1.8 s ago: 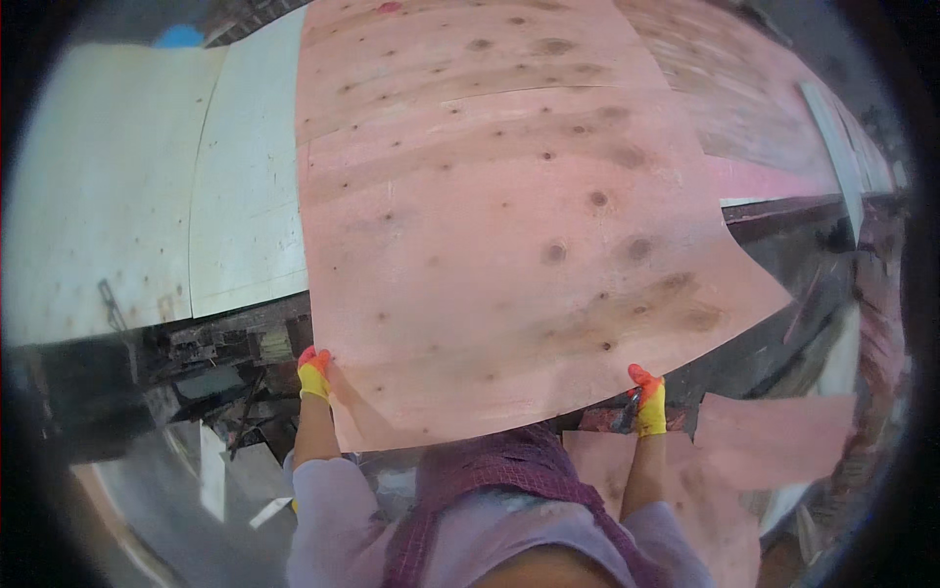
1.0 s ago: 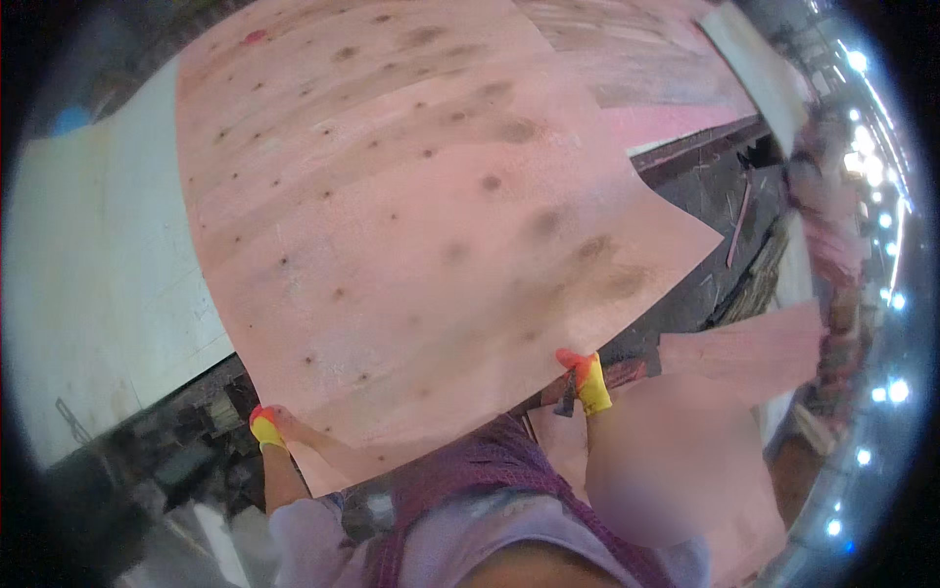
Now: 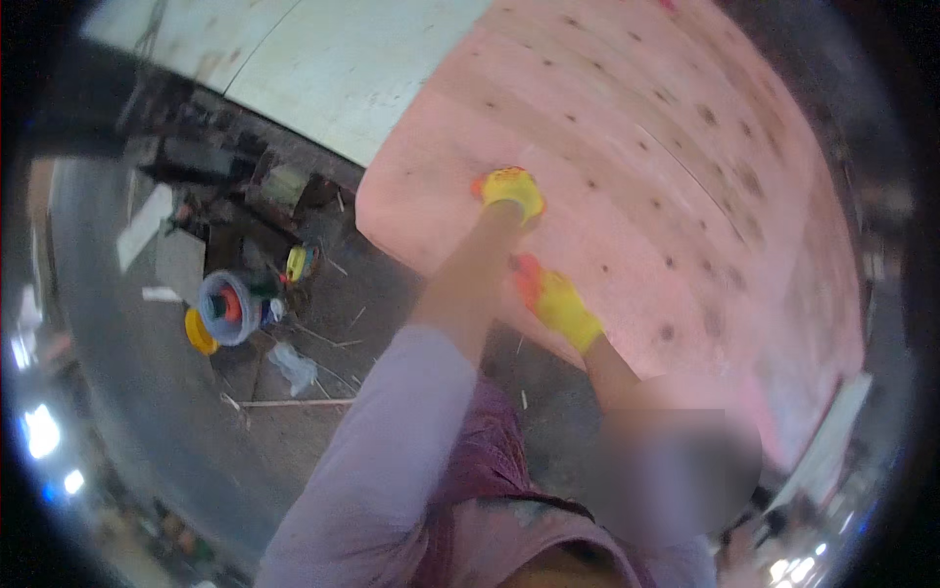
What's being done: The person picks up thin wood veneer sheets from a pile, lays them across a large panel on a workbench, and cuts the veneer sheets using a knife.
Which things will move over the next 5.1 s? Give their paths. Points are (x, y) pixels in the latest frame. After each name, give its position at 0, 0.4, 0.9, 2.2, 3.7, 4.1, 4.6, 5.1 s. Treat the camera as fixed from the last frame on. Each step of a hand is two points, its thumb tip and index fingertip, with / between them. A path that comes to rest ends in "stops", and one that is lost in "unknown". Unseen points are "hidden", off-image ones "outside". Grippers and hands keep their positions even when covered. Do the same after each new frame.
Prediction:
large pink veneer sheet: (602, 235) (552, 212) (585, 218) (656, 292) (651, 288) (631, 286) (625, 286) (645, 345)
utility knife: (453, 346) (363, 176) hidden (651, 350) hidden hidden hidden (566, 487)
left hand: (533, 207)/(518, 191) (528, 176)/(529, 168) (534, 172)/(521, 170) (559, 327)/(582, 294) (576, 329)/(593, 300) (570, 322)/(586, 295) (566, 322)/(583, 294) (553, 433)/(581, 397)
right hand: (523, 283)/(520, 268) (382, 178)/(387, 176) (473, 239)/(474, 240) (663, 367)/(664, 363) (643, 426)/(638, 417) (584, 377)/(583, 365) (578, 372)/(575, 363) (591, 471)/(585, 470)

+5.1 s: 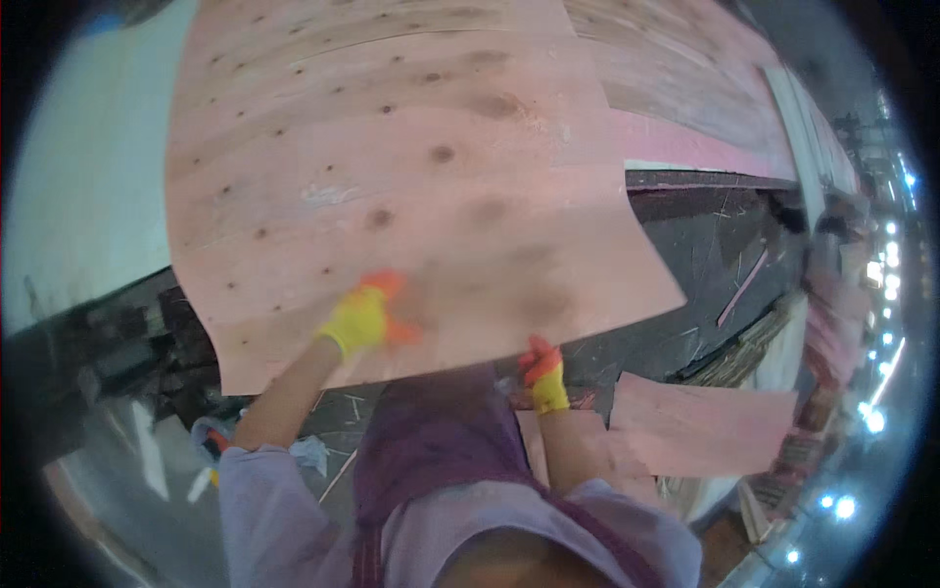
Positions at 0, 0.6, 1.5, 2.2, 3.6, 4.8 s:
large pink veneer sheet: (404, 184) (394, 32) (372, 117) (369, 137) (406, 122) (406, 122)
pink veneer strip with red mark: hidden (414, 113) (408, 204) (383, 277) (386, 304) (481, 299)
utility knife: (526, 375) (552, 207) hidden hidden (518, 247) hidden
left hand: (399, 328)/(395, 277) (352, 59)/(367, 46) (304, 225)/(332, 213) (409, 359)/(410, 353) (417, 390)/(430, 377) (414, 390)/(426, 368)
right hand: (537, 339)/(532, 343) (539, 189)/(540, 172) (483, 302)/(485, 286) (543, 341)/(534, 328) (510, 273)/(493, 257) (414, 271)/(394, 262)

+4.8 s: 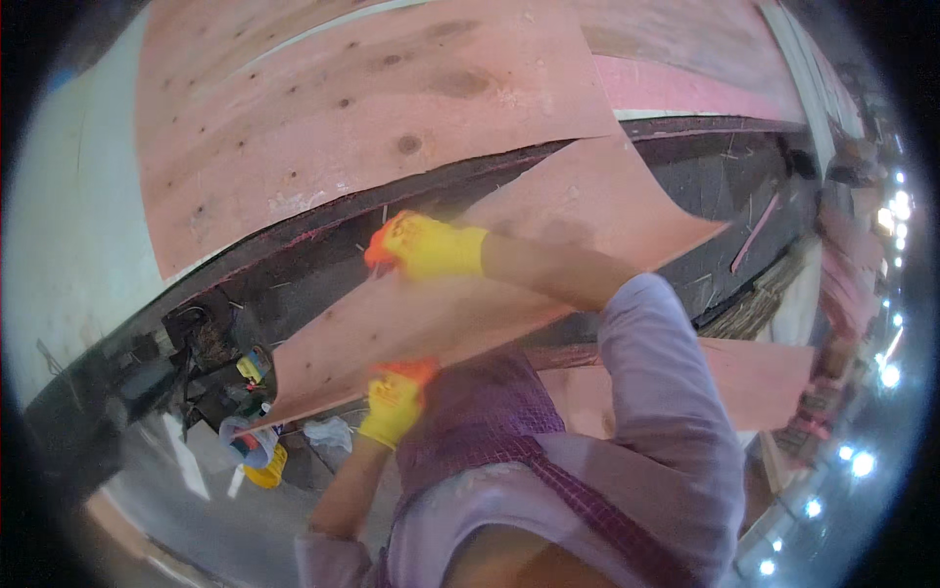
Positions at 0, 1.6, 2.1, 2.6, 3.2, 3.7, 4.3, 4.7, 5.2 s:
large pink veneer sheet: (360, 125) (360, 125) (360, 125) (360, 125) (360, 125) (360, 125) (352, 73) (367, 9) (389, 5)
pink veneer strip with red mark: (477, 287) (185, 81) (72, 148) (126, 203) stops
utility knife: hidden (246, 276) (57, 281) (184, 319) (298, 410) (358, 455) hidden hidden hidden
right hand: (402, 269)/(378, 263) (258, 247)/(270, 225) (42, 248)/(45, 246) (172, 297)/(176, 295) (298, 392)/(311, 374) (375, 441)/(383, 415) (459, 184)/(466, 182) (480, 108)/(497, 113) (479, 128)/(491, 134)

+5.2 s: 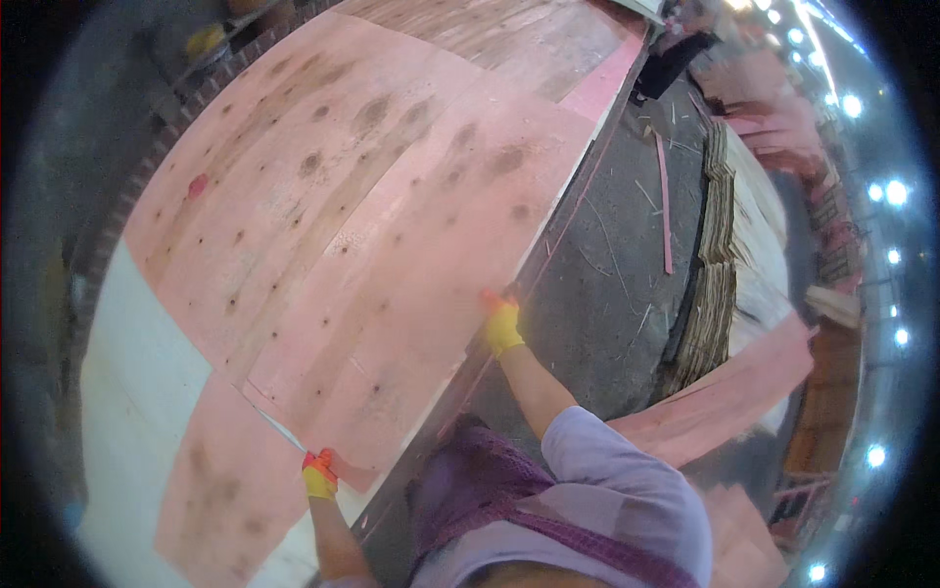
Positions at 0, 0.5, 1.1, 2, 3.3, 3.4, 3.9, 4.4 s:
large pink veneer sheet: (419, 272) (383, 290) (378, 296) (294, 480) stops
pink veneer strip with red mark: (235, 485) (235, 485) (235, 485) (245, 552) outside outside outside outside
utility knife: hidden (514, 268) (496, 267) (350, 555) outside outside outside hidden
left hand: (324, 456)/(316, 454) (341, 462)/(337, 466) (363, 443)/(361, 445) outside outside outside outside outside
right hand: (487, 290)/(492, 286) (493, 277)/(499, 271) (478, 273)/(495, 262) (328, 534)/(332, 534) outside outside outside outside

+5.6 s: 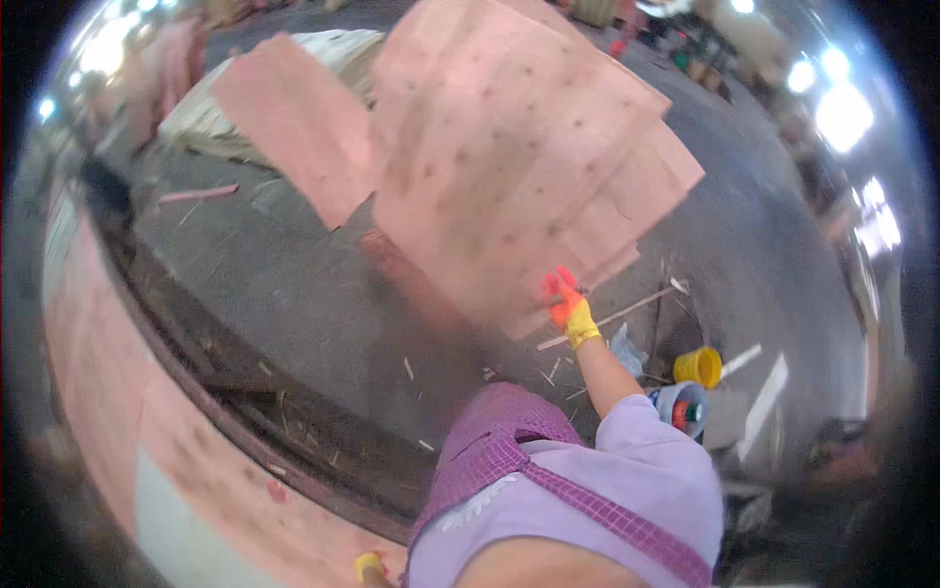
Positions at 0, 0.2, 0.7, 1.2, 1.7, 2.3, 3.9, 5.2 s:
wide pink knotted veneer sheet: (499, 154) (499, 154) (499, 154) (474, 130) (422, 134) (344, 165) (101, 455) (164, 541)
utility knife: (558, 297) (622, 236) (646, 176) (620, 179) hidden hidden hidden (155, 494)
left hand: (381, 551)/(383, 554) (334, 478)/(329, 475) (495, 231)/(485, 219) (537, 182)/(533, 174) (450, 196)/(449, 192) (391, 225)/(391, 231) (164, 572)/(153, 565) outside
right hand: (560, 282)/(558, 270) (636, 228)/(641, 217) (645, 175)/(655, 173) (619, 175)/(622, 161) (467, 162)/(469, 150) (407, 167)/(399, 169) (60, 316)/(59, 333) (146, 499)/(147, 491)

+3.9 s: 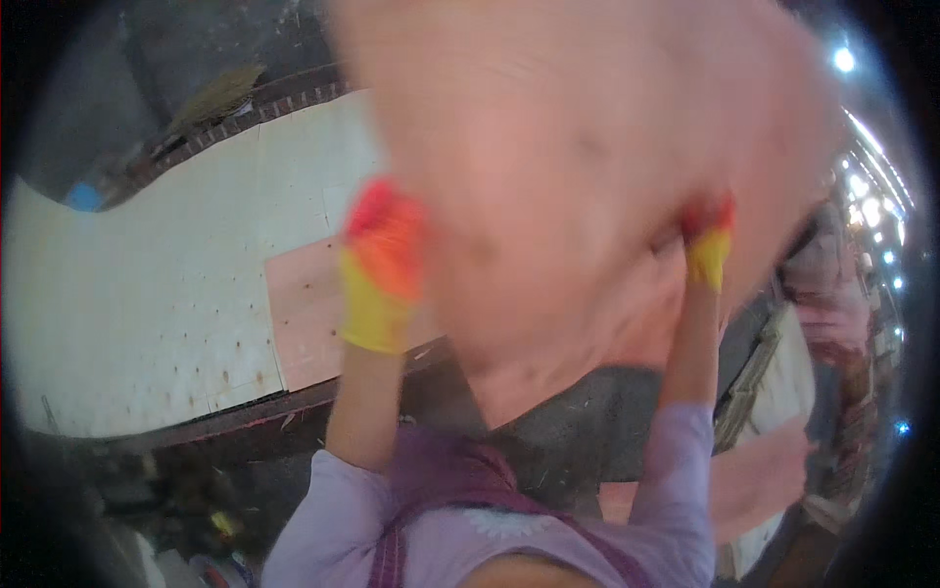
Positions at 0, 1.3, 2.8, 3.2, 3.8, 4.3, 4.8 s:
pink veneer strip with red mark: (316, 316) (316, 316) (316, 316) (316, 316) (489, 243) (494, 240) (489, 258)
wide pink knotted veneer sheet: (573, 162) (460, 145) (450, 150) (468, 143) (443, 153) stops
utility knife: hidden (505, 183) (516, 226) (540, 237) (552, 264) (563, 293) hidden
left hand: (365, 215)/(384, 195) (318, 257)/(320, 258) (349, 235)/(351, 235) (356, 221)/(360, 227) (290, 350)/(288, 367) (294, 365)/(284, 373) (300, 368)/(299, 375)
right hand: (733, 203)/(719, 191) (507, 165)/(514, 173) (518, 201)/(518, 205) (525, 215)/(527, 219) (541, 317)/(547, 319) (558, 290)/(545, 283) (554, 299)/(551, 302)

